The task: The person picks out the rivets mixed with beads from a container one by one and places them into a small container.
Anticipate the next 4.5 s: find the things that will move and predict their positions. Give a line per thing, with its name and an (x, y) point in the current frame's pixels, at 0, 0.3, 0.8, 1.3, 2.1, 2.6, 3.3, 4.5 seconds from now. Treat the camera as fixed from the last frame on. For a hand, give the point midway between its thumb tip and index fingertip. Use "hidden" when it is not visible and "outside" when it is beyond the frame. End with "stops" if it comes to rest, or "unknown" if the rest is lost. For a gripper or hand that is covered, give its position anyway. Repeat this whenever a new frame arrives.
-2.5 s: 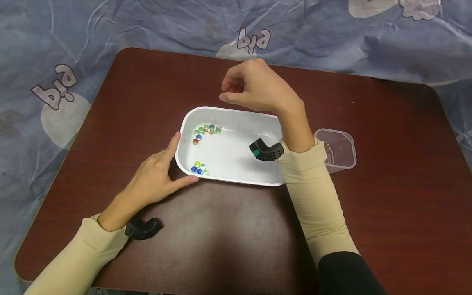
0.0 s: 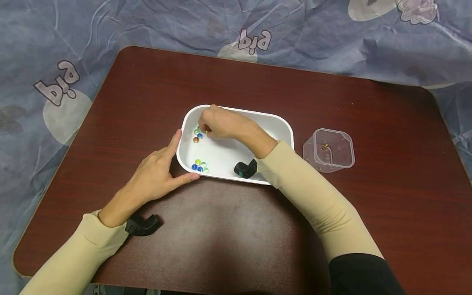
small gold rivet: hidden (209, 133) (208, 134) (210, 132) (222, 119) (229, 117) (239, 119) (268, 120)
right hand: (214, 133) (216, 131) (216, 132) (218, 132) (231, 122) (235, 119) (245, 123) (275, 119)

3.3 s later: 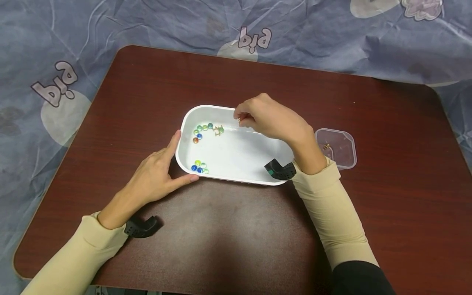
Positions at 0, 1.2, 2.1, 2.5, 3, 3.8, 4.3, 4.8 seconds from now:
small gold rivet: (239, 120) (269, 120) (291, 113) (307, 111) (328, 111) (366, 109) (371, 115) hidden
right hand: (245, 123) (275, 119) (299, 115) (314, 115) (333, 115) (369, 113) (379, 118) (374, 117)

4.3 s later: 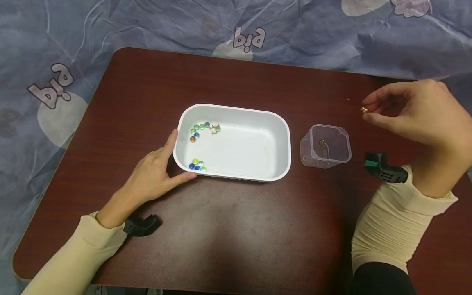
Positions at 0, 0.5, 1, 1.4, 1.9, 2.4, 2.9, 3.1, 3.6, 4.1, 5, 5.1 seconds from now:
right hand: (371, 112) (367, 110) (355, 109) (340, 107) (320, 105) (303, 104) (291, 100) (285, 99) (267, 104) (249, 103) (215, 106) (214, 111)

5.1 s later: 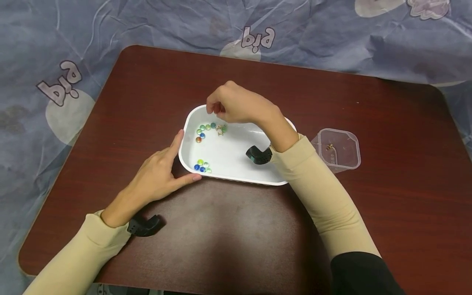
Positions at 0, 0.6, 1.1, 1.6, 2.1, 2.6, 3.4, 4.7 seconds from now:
small gold rivet: (221, 133) (221, 133) hidden hidden hidden hidden (219, 132) (230, 124)
right hand: (221, 112) (224, 126) (227, 129) (228, 130) (229, 130) (228, 131) (229, 132) (240, 125)

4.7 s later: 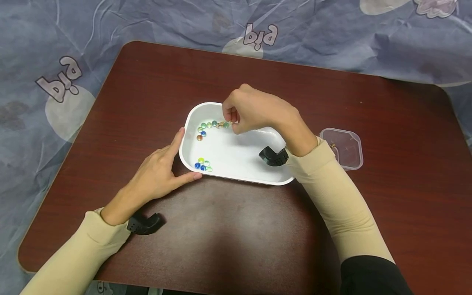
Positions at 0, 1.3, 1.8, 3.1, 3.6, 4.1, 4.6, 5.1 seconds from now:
small gold rivet: (232, 123) (256, 119) (287, 106) (328, 109) (350, 110) (358, 110) hidden hidden
right hand: (242, 124) (266, 120) (297, 108) (339, 113) (360, 114) (366, 115) (370, 120) (363, 115)

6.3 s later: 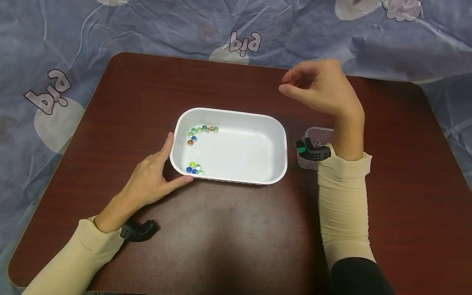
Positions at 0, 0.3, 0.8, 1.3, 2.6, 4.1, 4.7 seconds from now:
right hand: (289, 87) (270, 85) (242, 91) (219, 103) (220, 135) (217, 135) (218, 132)

